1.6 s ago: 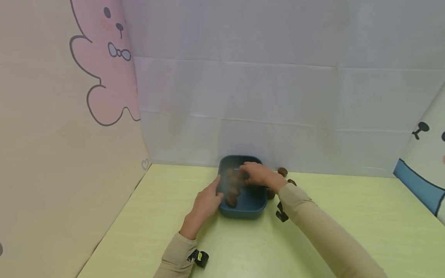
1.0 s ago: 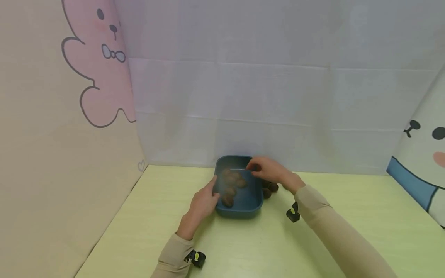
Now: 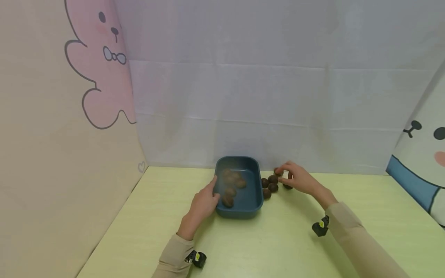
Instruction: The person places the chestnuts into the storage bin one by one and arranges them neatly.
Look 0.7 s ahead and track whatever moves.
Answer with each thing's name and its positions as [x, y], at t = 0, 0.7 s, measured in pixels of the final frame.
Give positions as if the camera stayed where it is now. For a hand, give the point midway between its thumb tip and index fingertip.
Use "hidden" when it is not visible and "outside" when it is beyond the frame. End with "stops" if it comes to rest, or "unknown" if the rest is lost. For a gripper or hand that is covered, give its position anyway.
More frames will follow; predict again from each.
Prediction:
right hand: [277, 177] [287, 185]

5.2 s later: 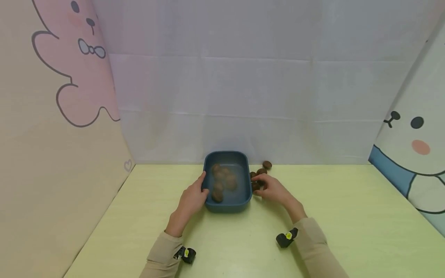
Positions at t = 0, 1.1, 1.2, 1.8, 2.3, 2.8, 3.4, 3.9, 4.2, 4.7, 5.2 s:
brown chestnut: [255, 186] [255, 177] [253, 176] [234, 183] [227, 189] [230, 200] stops
brown chestnut: [262, 181] [262, 181] [262, 181] [262, 181] [262, 181] [262, 181] [262, 181] [262, 181] [262, 181] [263, 182] [256, 167]
right hand: [253, 186] [251, 178] [249, 177] [233, 185] [224, 194] [231, 182] [255, 171] [260, 175] [261, 178] [262, 183] [256, 169]

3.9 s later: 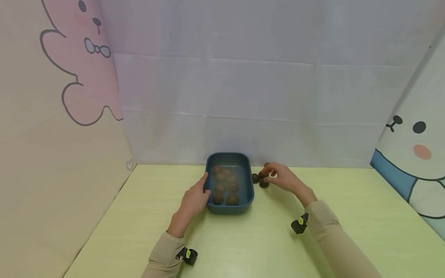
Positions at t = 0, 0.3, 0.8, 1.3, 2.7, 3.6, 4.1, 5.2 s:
brown chestnut: [264, 183] [264, 183] [265, 183] [259, 168] [240, 166] [239, 174] stops
right hand: [263, 177] [263, 179] [264, 185] [258, 170] [238, 170] [258, 164] [261, 169] [265, 178]

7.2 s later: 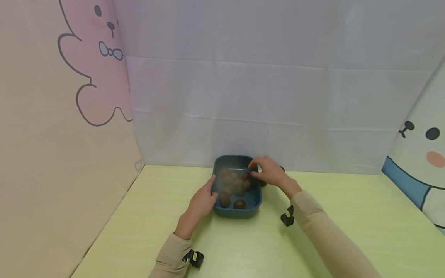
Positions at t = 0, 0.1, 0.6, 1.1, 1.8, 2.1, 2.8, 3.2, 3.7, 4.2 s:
brown chestnut: [263, 183] [263, 183] [263, 183] [263, 183] [264, 178] [264, 170] [252, 176] [252, 180] [252, 193] [252, 193]
right hand: [249, 172] [251, 171] [262, 170] [264, 177] [263, 179] [263, 171] [251, 177] [247, 182] [250, 184] [261, 172]

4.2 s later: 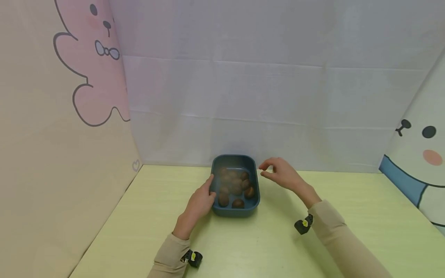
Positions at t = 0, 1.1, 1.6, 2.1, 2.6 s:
brown chestnut: hidden [278, 168] [276, 167] [273, 168] [261, 176]
right hand: [259, 172] [273, 168] [272, 169] [270, 170] [258, 177]

